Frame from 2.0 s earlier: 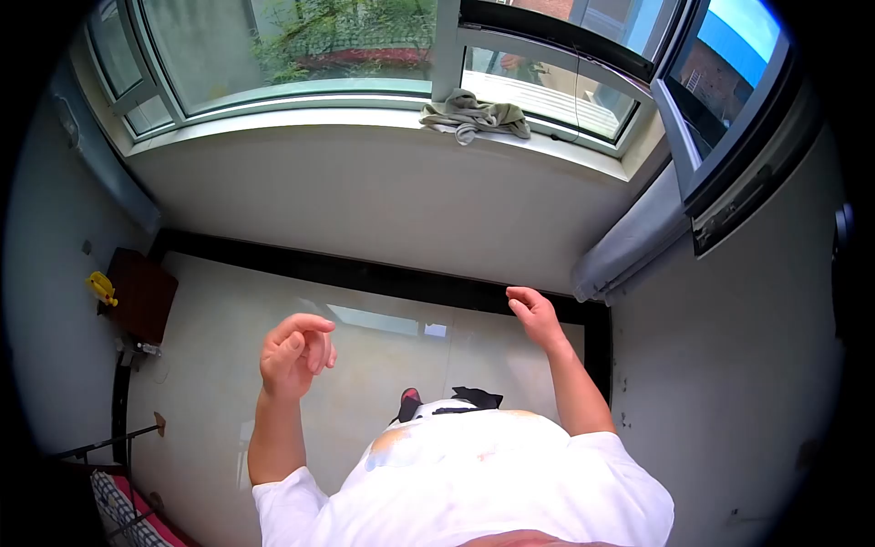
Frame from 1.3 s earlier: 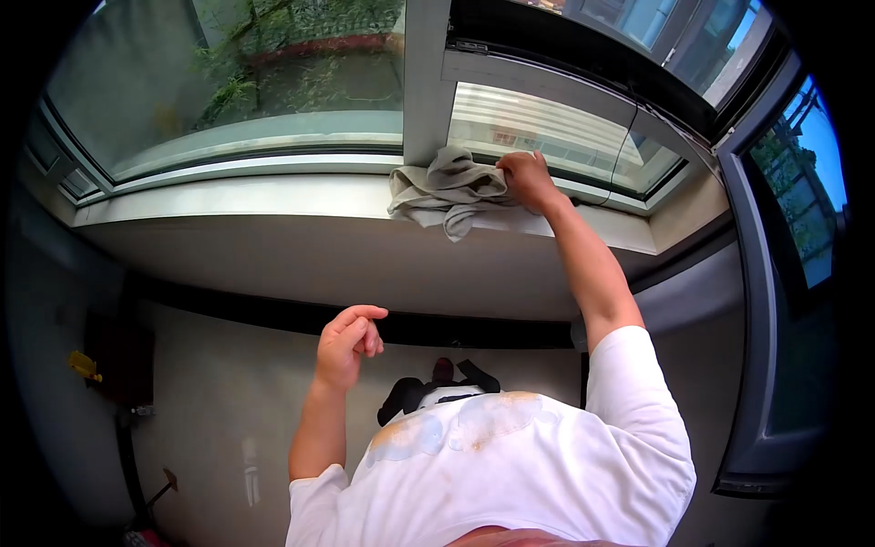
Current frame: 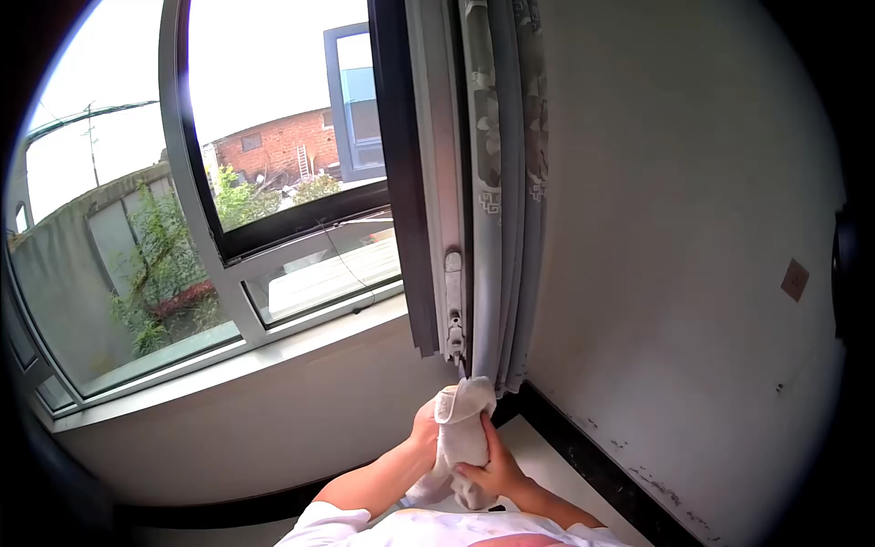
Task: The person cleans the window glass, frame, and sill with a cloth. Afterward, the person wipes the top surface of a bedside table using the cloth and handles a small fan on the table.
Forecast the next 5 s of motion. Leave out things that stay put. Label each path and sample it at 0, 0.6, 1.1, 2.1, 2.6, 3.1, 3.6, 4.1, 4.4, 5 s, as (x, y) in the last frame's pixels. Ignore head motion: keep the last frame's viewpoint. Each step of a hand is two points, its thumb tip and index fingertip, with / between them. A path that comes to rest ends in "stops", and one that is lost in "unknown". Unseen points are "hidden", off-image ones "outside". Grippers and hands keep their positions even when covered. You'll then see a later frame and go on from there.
grey-beige cleaning cloth: (462, 438) (635, 298) (377, 117) outside (191, 57) (330, 1) (331, 19) (323, 30) (340, 28) (301, 78)
hinged window sash: (427, 123) (397, 125) (350, 93) (323, 70) (301, 98) (289, 106) (268, 127) (274, 136) (289, 126) (292, 128)
left hand: (451, 392)/(466, 388) (476, 418)/(479, 389) (446, 264)/(365, 193) (318, 298)/(245, 254) (275, 262)/(245, 218) (236, 297)/(198, 257) (306, 79)/(287, 49) (253, 97)/(246, 59) (207, 133)/(190, 96) (181, 147)/(173, 116)
right hand: (454, 469)/(482, 413) (496, 401)/(513, 349) (406, 164)/(444, 80) outside (272, 81)/(281, 26) (342, 6)/outside (350, 27)/outside (341, 44)/(357, 16) (338, 40)/(355, 12) (315, 100)/(319, 74)

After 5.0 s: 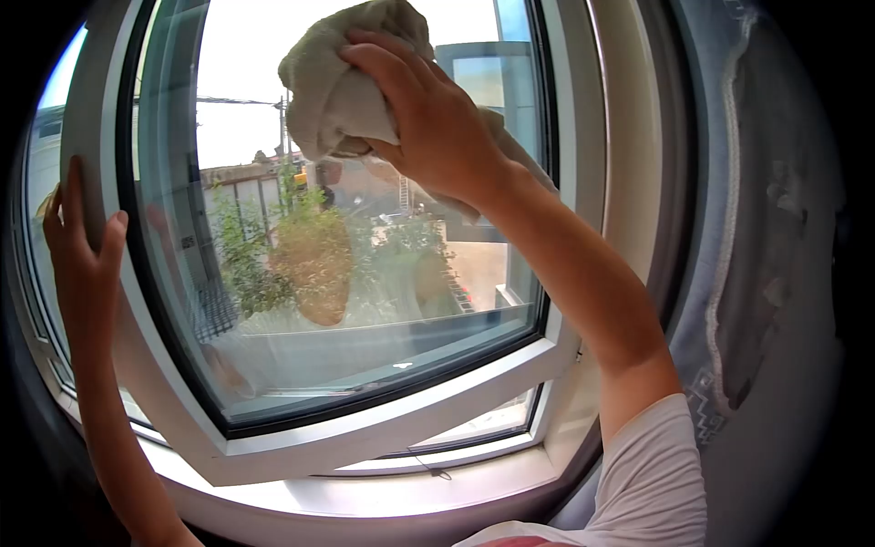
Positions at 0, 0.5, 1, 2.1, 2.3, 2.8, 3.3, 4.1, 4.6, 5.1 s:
grey-beige cleaning cloth: (353, 82) (583, 68) (576, 302) (737, 241) (737, 218) (713, 182) (713, 196) (699, 109) (669, 263) (594, 402)
hinged window sash: (335, 178) (336, 182) (340, 209) (449, 189) stops
grey-blue curtain with lace trim: (738, 232) (738, 232) (738, 232) (753, 276) (738, 278) (702, 240) (703, 256) (729, 272) (662, 406) (662, 406)
left hand: (102, 219)/(75, 170) (84, 232)/(58, 191) (126, 210)/(86, 165) (675, 330)/(703, 271) (680, 312)/(690, 248) (705, 256)/(708, 215) (691, 282)/(705, 256) (591, 259)/(558, 208) unknown
right hand: (354, 128)/(351, 57) outside (566, 312)/(597, 273) (748, 225)/(759, 204) (751, 197)/(760, 173) (719, 184)/(727, 158) (722, 191)/(728, 173) (709, 58)/(712, 32) unknown

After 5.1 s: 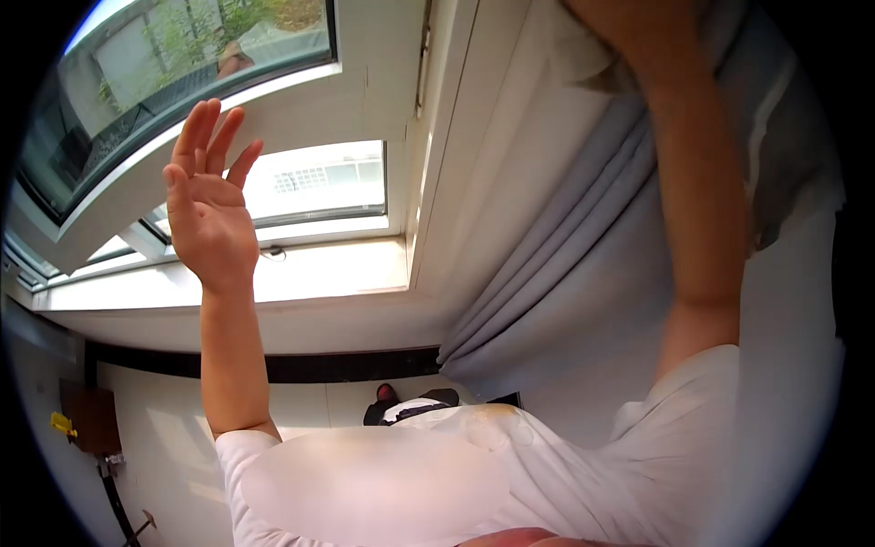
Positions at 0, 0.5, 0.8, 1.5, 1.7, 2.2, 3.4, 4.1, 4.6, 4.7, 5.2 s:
grey-beige cleaning cloth: (481, 197) (397, 288) (388, 300) outside (225, 33) (59, 226) hidden hidden hidden hidden hidden

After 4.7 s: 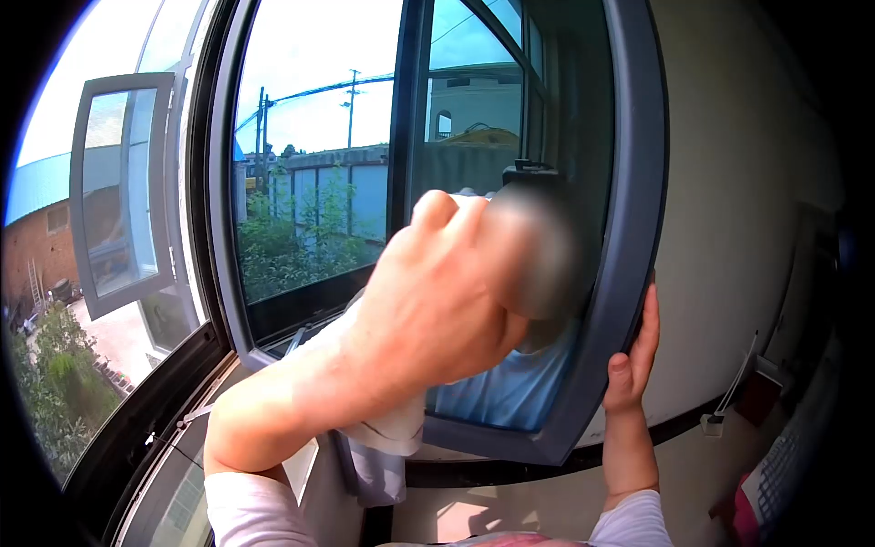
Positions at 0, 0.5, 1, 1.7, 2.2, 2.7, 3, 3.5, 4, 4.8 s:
grey-beige cleaning cloth: (399, 410) (373, 268) (379, 280) (362, 139) (221, 204) (226, 209) (243, 331) (333, 349) (226, 374) (147, 357)
hinged window sash: (431, 178) (460, 199) (443, 203) (424, 207) (388, 210) (376, 261) (402, 283) (438, 290) (440, 313) (385, 280)
left hand: (497, 284)/(515, 215) (432, 180)/(476, 72) (428, 194)/(465, 108) (337, 16)/outside (220, 97)/(217, 62) (217, 142)/(221, 127) (223, 258)/(214, 233) (396, 366)/(384, 329) (252, 387)/(223, 357) (124, 292)/(132, 251)

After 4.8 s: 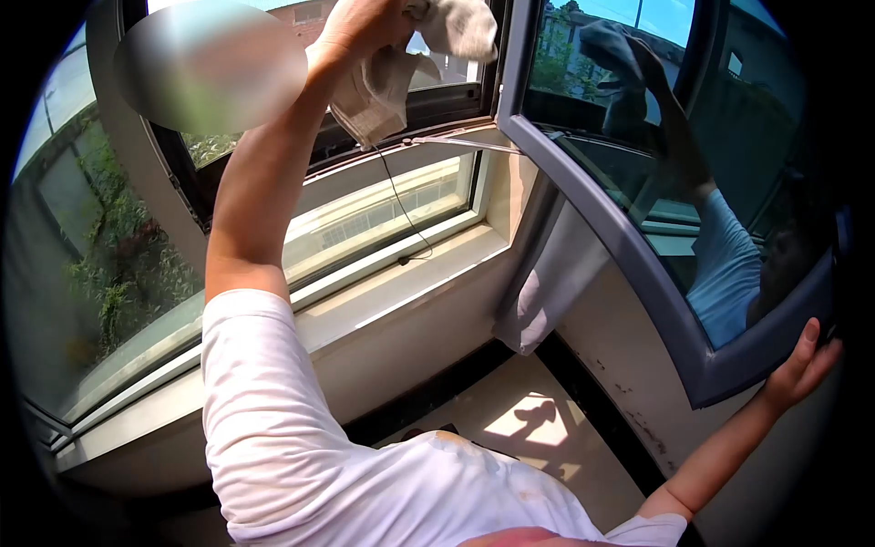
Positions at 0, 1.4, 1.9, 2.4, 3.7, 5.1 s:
grey-beige cleaning cloth: (410, 57) (528, 239) (482, 354) (396, 388) (245, 390) (138, 168)
hinged window sash: (670, 123) (704, 161) (701, 186) (572, 120) stops
left hand: (409, 2)/outside (510, 237)/(526, 193) (478, 338)/(493, 317) (365, 383)/(371, 343) (220, 388)/(208, 366) (200, 384)/(186, 371)

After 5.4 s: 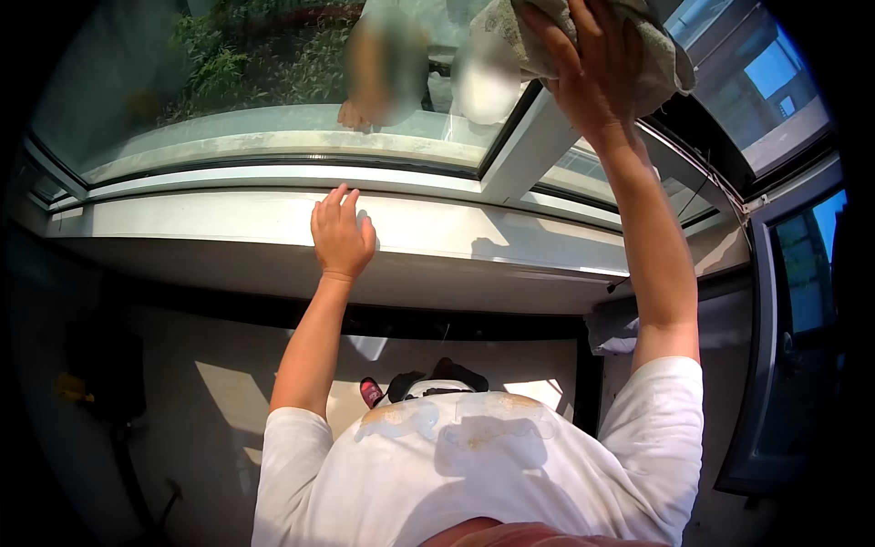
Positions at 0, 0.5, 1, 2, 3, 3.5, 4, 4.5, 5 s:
grey-beige cleaning cloth: (581, 48) (491, 44) (323, 47) outside (236, 184) (400, 193) (535, 227) (517, 229) (431, 220)
hinged window sash: (800, 301) (800, 301) (800, 301) (800, 301) (800, 301) (800, 301) (800, 301) (800, 301) (809, 364)
left hand: (365, 219)/(356, 193) (293, 213)/(276, 188) (240, 208)/(217, 185) (231, 217)/(209, 192) (234, 222)/(227, 199) (222, 221)/(224, 203) (478, 272)/(487, 234) (529, 270)/(538, 234) (443, 261)/(452, 230)
right hand: (557, 54)/(535, 20) (509, 54)/(467, 12) (324, 68)/(274, 72) unknown

